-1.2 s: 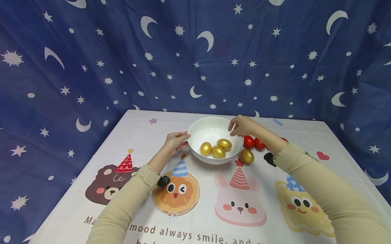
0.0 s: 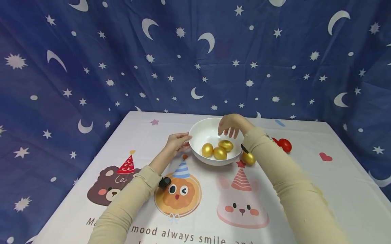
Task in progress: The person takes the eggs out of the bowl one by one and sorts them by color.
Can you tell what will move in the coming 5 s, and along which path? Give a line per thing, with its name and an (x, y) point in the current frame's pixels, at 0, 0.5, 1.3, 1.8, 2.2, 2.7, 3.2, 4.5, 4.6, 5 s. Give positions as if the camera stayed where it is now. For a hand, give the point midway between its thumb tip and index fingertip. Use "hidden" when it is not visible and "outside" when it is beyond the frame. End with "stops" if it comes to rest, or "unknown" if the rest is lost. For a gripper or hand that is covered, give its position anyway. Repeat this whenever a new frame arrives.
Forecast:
golden egg: (226, 146) (226, 146) (226, 143) (227, 138) (227, 137) (226, 137) (229, 137) (242, 142) (243, 143) (253, 147)
right hand: (218, 134) (216, 138) (220, 141) (221, 136) (221, 135) (221, 135) (223, 134) (237, 139) (240, 140) (249, 144)

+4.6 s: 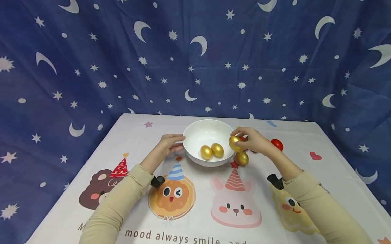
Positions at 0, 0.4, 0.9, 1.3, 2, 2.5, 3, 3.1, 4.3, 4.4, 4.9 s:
golden egg: (236, 144) (246, 147) (254, 151) (259, 154) (257, 158) stops
right hand: (233, 141) (242, 144) (251, 148) (254, 150) (252, 154) (251, 155) (253, 153) (253, 153) (249, 141) (246, 139) (232, 133)

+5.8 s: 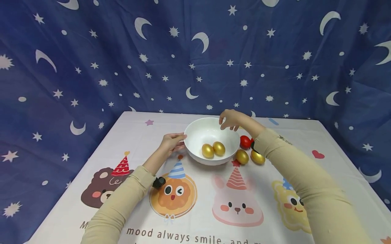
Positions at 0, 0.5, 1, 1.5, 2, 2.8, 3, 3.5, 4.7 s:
golden egg: (219, 149) (219, 149) (219, 149) (220, 150) (220, 149) (223, 143) (222, 141) (224, 138) (231, 141)
right hand: (220, 127) (213, 131) (214, 140) (214, 146) (215, 145) (217, 139) (217, 137) (219, 134) (227, 137)

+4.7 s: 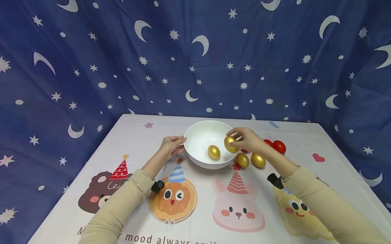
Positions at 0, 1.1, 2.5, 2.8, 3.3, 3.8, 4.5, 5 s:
golden egg: (232, 144) (260, 150) (275, 159) (274, 161) (272, 162) stops
right hand: (227, 140) (256, 146) (270, 155) (269, 157) (267, 159) (268, 159) (270, 157) (267, 152)

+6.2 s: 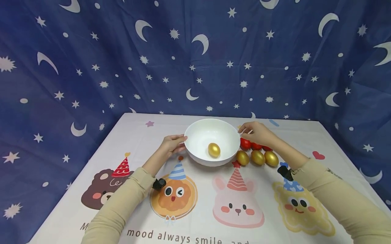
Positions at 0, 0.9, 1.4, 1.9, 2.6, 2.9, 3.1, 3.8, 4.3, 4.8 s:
right hand: (239, 135) (222, 131) (212, 133) (207, 134) (202, 142) (204, 146) (207, 149) (211, 157) (212, 155) (209, 154)

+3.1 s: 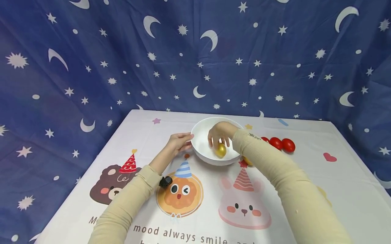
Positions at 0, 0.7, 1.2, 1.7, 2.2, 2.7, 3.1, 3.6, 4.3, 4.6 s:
golden egg: (221, 150) (220, 153) (222, 152) (221, 151) (220, 152) (222, 149) (223, 145) (227, 143) (237, 146) (240, 147)
right hand: (214, 148) (218, 156) (219, 154) (216, 153) (216, 152) (216, 149) (217, 143) (221, 142) (231, 144) (234, 144)

